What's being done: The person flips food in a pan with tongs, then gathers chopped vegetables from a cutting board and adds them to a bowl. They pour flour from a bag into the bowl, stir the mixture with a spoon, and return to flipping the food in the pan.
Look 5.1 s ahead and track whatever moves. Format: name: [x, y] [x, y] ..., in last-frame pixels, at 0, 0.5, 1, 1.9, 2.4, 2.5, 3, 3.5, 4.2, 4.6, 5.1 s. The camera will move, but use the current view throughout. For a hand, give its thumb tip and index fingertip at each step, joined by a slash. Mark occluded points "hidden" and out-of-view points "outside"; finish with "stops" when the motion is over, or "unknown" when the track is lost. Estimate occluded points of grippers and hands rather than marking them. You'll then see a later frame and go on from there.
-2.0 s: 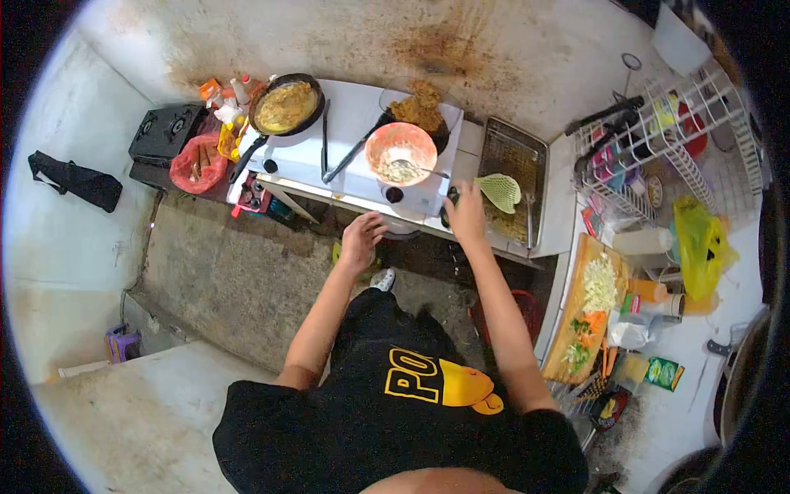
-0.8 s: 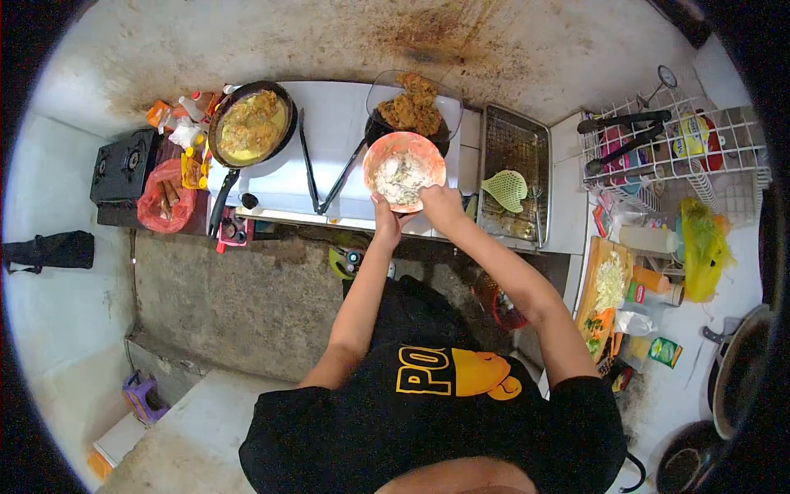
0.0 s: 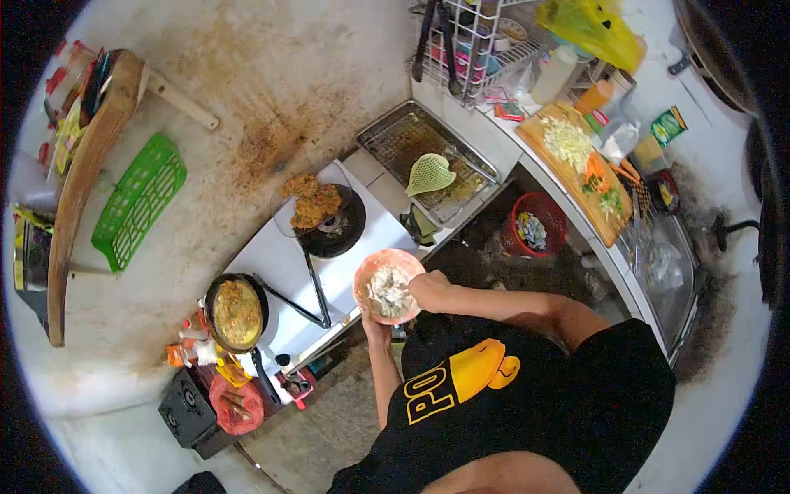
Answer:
orange patterned bowl of batter: [389, 287] [444, 263] [511, 260] [579, 285] [578, 284] [576, 282] [585, 289] [587, 287] [590, 285] [581, 282] [570, 274]
metal spoon: [405, 290] [446, 240] [543, 270] [600, 281] [598, 297] [604, 302] [619, 277] [614, 286] [614, 292] [613, 282] [610, 266]
left hand: [361, 303]/[369, 290] [404, 261]/[410, 251] [478, 255]/[482, 239] [560, 269]/[557, 259] [561, 265]/[555, 256] [559, 264]/[557, 254] [568, 268]/[565, 261] [570, 273]/[565, 259] [569, 275]/[568, 261] [555, 274]/[555, 260] [543, 264]/[541, 251]
right hand: [422, 296]/[421, 294] [468, 240]/[461, 232] [550, 281]/[544, 277] [593, 272]/[594, 270] [592, 294]/[593, 296] [594, 303]/[597, 303] [614, 276]/[616, 274] [608, 294]/[607, 293] [603, 288]/[602, 294] [593, 284]/[592, 279] [609, 264]/[609, 262]

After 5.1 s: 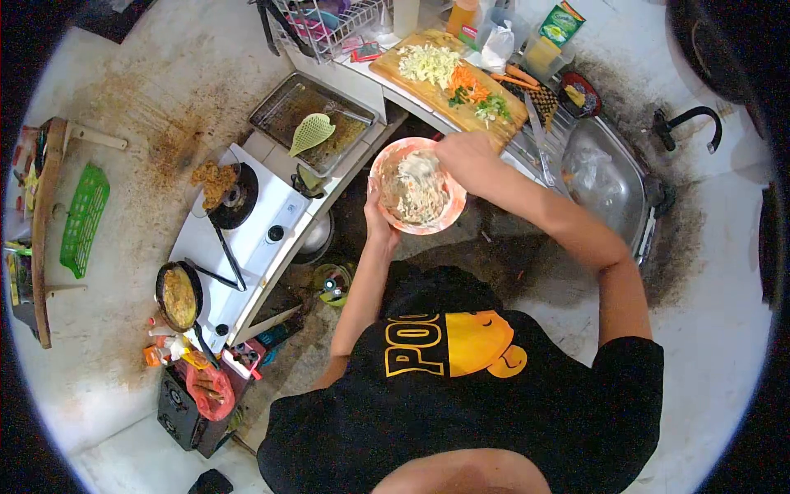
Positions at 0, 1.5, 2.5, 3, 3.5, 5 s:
orange patterned bowl of batter: [417, 185] [342, 155] [455, 70] [473, 62] [437, 95] [290, 382]
metal spoon: [428, 158] hidden [494, 43] [495, 45] [456, 82] [276, 359]
left hand: [373, 179]/[383, 169] [299, 164]/[312, 152] [419, 50]/[423, 62] [440, 45]/[445, 55] [396, 92]/[402, 94] [296, 421]/[289, 403]
right hand: [448, 161]/[451, 160] [361, 176]/[368, 175] [500, 43]/[492, 39] [502, 52]/[496, 44] [473, 82]/[459, 81] [277, 350]/[278, 344]

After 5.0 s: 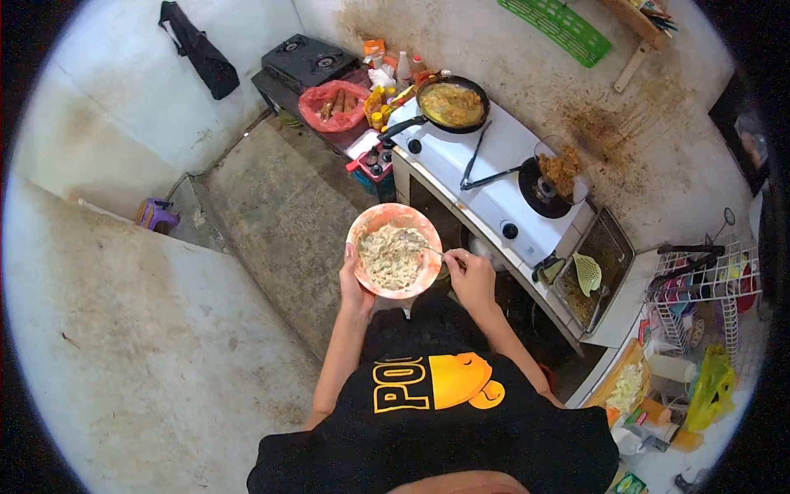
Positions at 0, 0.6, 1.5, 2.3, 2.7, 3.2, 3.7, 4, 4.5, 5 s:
orange patterned bowl of batter: [394, 251] [441, 194] [409, 155] [412, 156] [417, 156] [410, 149] [411, 144] [419, 147] [412, 153] [404, 154]
metal spoon: [434, 252] [475, 192] [416, 121] [440, 163] [420, 174] [441, 147] [402, 180] [408, 159] [439, 145] [405, 146]
left hand: [346, 248]/[362, 238] [403, 176]/[415, 175] [397, 119]/[413, 135] [404, 121]/[417, 134] [401, 121]/[419, 136] [406, 123]/[421, 125] [401, 120]/[415, 119] [405, 128]/[420, 126] [393, 121]/[413, 130] [391, 126]/[407, 129]
right hand: [448, 259]/[450, 258] [486, 204]/[488, 203] [432, 129]/[426, 120] [442, 180]/[448, 169] [416, 191]/[418, 191] [444, 163]/[446, 157] [403, 187]/[410, 184] [411, 156]/[403, 155] [441, 162]/[446, 159] [415, 162]/[413, 150]

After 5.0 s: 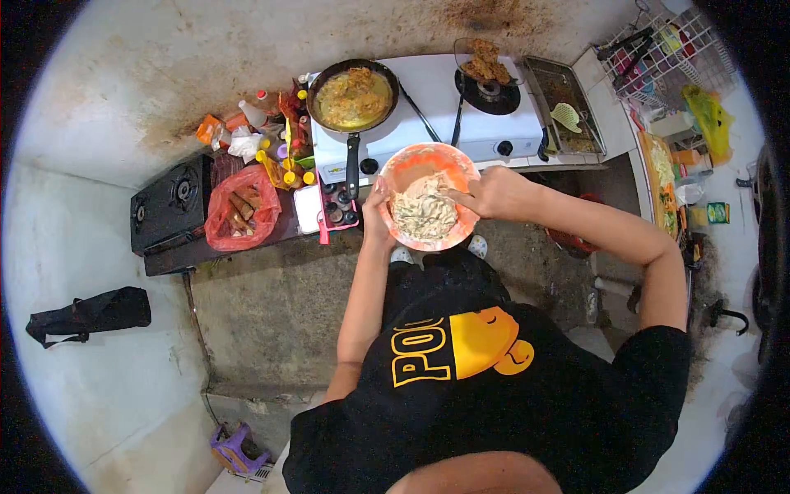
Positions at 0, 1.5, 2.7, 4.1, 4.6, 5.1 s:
orange patterned bowl of batter: [428, 196] [425, 191] [421, 183] [403, 195] [409, 195] [397, 191]
metal spoon: [447, 194] [461, 188] [445, 184] [432, 226] [435, 178] [426, 173]
left hand: [386, 185]/[396, 170] [389, 186]/[394, 173] [380, 177]/[388, 164] [365, 189]/[370, 170] [375, 196]/[373, 174] [357, 190]/[361, 172]
right hand: [476, 200]/[460, 191] [475, 189]/[484, 191] [469, 175]/[477, 178] [450, 237]/[444, 228] [461, 180]/[456, 178] [469, 183]/[452, 169]

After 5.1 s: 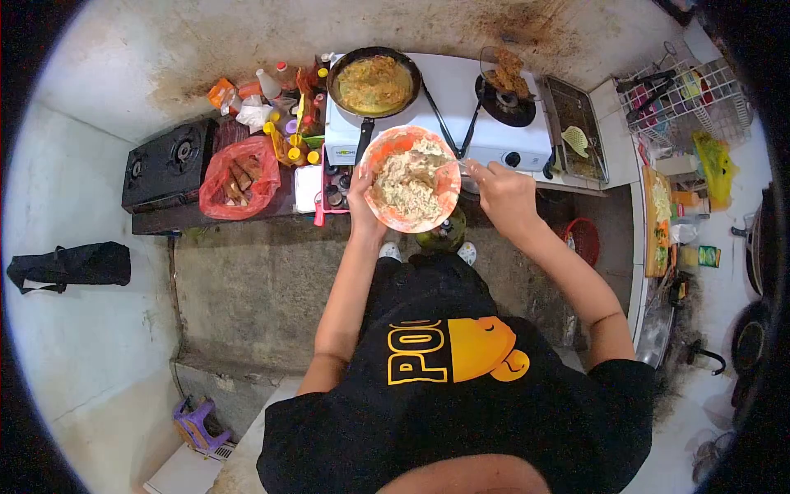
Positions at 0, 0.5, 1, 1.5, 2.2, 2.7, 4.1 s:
orange patterned bowl of batter: [410, 179] [410, 175] [424, 192] [428, 195] [427, 196] [423, 183] [430, 186]
metal spoon: [446, 164] [448, 171] [438, 164] [441, 162] [458, 177] hidden [467, 153]
left hand: [371, 171]/[377, 154] [357, 162]/[373, 147] [385, 171]/[403, 158] [387, 170]/[405, 156] [383, 172]/[402, 164] [376, 163]/[397, 154] [382, 165]/[396, 153]
right hand: [485, 181]/[471, 165] [470, 170]/[474, 167] [464, 160]/[465, 157] [454, 163]/[446, 153] [478, 189]/[474, 189] [445, 171]/[445, 169] [414, 183]/[414, 172]

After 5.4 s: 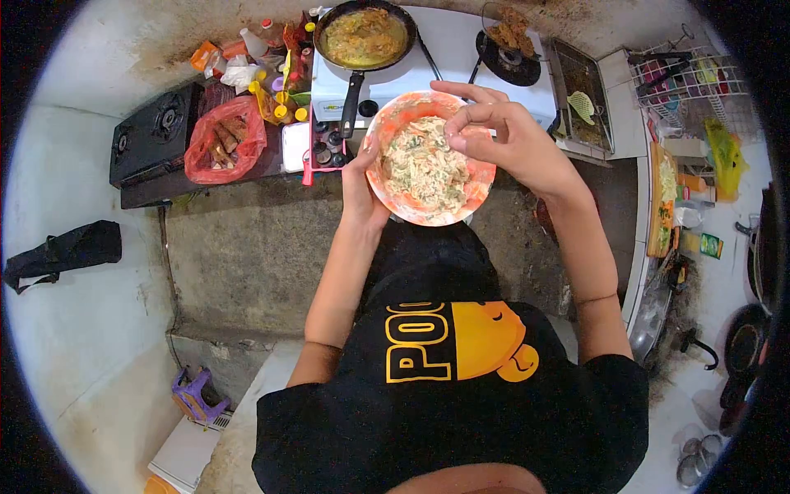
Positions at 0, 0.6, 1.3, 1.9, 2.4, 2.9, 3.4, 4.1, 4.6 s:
orange patterned bowl of batter: [430, 158] [426, 156] [422, 152] [428, 155] [425, 154] [418, 151] [422, 151] [435, 181] [574, 220]
metal spoon: [473, 133] [468, 129] [463, 123] [470, 126] [462, 126] [470, 112] [474, 116] [505, 163] [613, 186]
left hand: [372, 135]/[395, 123] [370, 132]/[394, 120] [365, 135]/[385, 122] [367, 134]/[389, 124] [367, 130]/[397, 118] [355, 133]/[374, 121] [362, 132]/[387, 121] [376, 130]/[419, 134] [568, 192]/[556, 178]
right hand: [454, 149]/[452, 142] [471, 127]/[450, 136] [457, 138]/[460, 127] [467, 135]/[468, 124] [461, 136]/[456, 128] [491, 194]/[485, 155] [532, 185]/[541, 172] [630, 339]/[648, 349] [669, 314]/[681, 306]

